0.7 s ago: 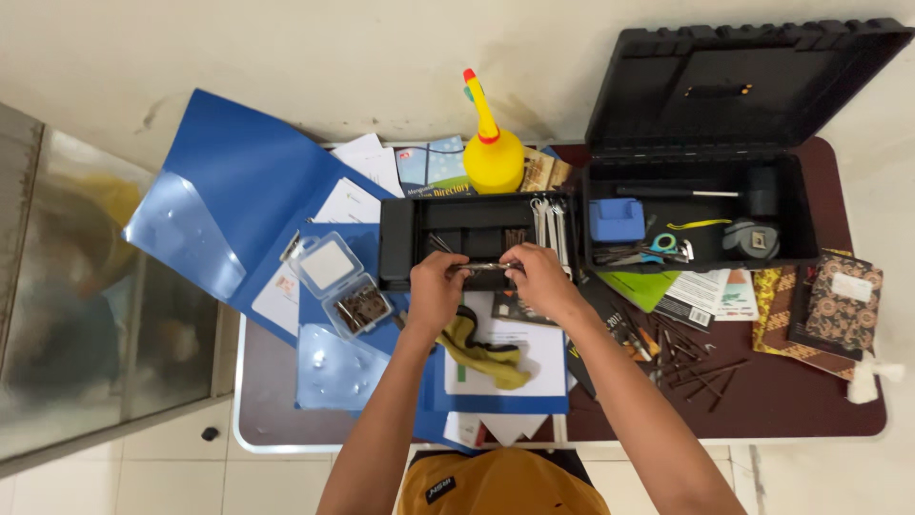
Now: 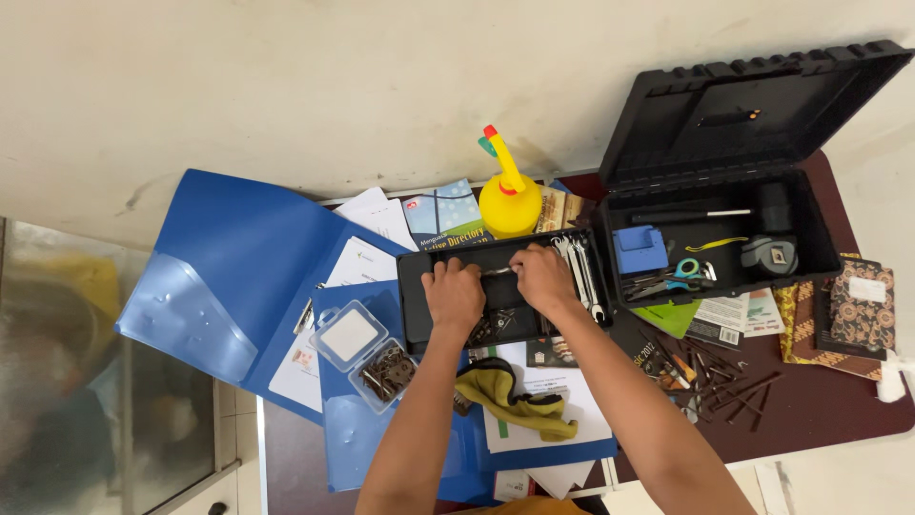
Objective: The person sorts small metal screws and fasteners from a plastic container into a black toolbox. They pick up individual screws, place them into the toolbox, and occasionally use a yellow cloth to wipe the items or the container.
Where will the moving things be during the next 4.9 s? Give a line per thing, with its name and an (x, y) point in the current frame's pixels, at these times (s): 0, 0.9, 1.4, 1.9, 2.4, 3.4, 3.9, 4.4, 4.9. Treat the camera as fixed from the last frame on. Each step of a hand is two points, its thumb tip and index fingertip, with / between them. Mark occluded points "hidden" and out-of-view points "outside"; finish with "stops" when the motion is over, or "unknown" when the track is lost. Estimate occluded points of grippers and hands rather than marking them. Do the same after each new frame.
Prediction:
yellow cloth: (515, 401) (515, 401) (515, 401) (515, 401) (517, 387) (535, 389) stops
left hand: (473, 278)/(475, 273) (506, 355)/(505, 344) (504, 374)/(493, 340) (490, 381)/(495, 351) (471, 388)/(468, 373) (539, 386)/(533, 380) (644, 388)/(644, 379) (656, 372)/(649, 354) (643, 374)/(648, 355)
right hand: (519, 268)/(514, 268) (580, 349)/(569, 335) (566, 388)/(559, 339) (578, 355)/(564, 340) (570, 365)/(563, 353) (557, 383)/(554, 372) (705, 375)/(701, 365) (690, 378)/(694, 368) (687, 376)/(688, 366)

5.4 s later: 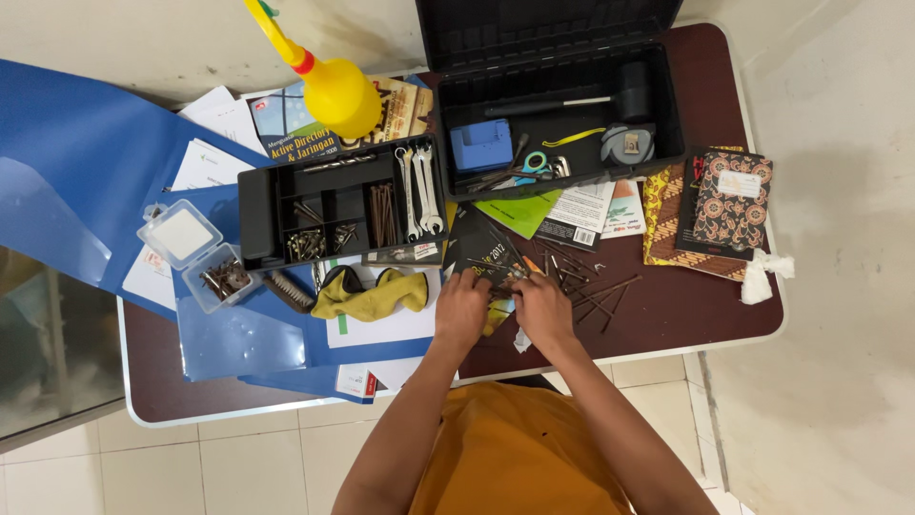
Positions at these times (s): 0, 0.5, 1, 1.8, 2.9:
thin dark metal bit: hidden (472, 279) (427, 272) (304, 217) hidden
thin dark metal bit: hidden (497, 274) (456, 268) (326, 196) (330, 178)
left hand: (482, 294)/(487, 284) (469, 286)/(466, 283) (422, 276)/(428, 274) (310, 232)/(309, 228) (305, 191)/(314, 184)
right hand: (516, 297)/(515, 291) (503, 280)/(506, 275) (461, 269)/(463, 251) (345, 204)/(344, 199) (347, 186)/(343, 182)

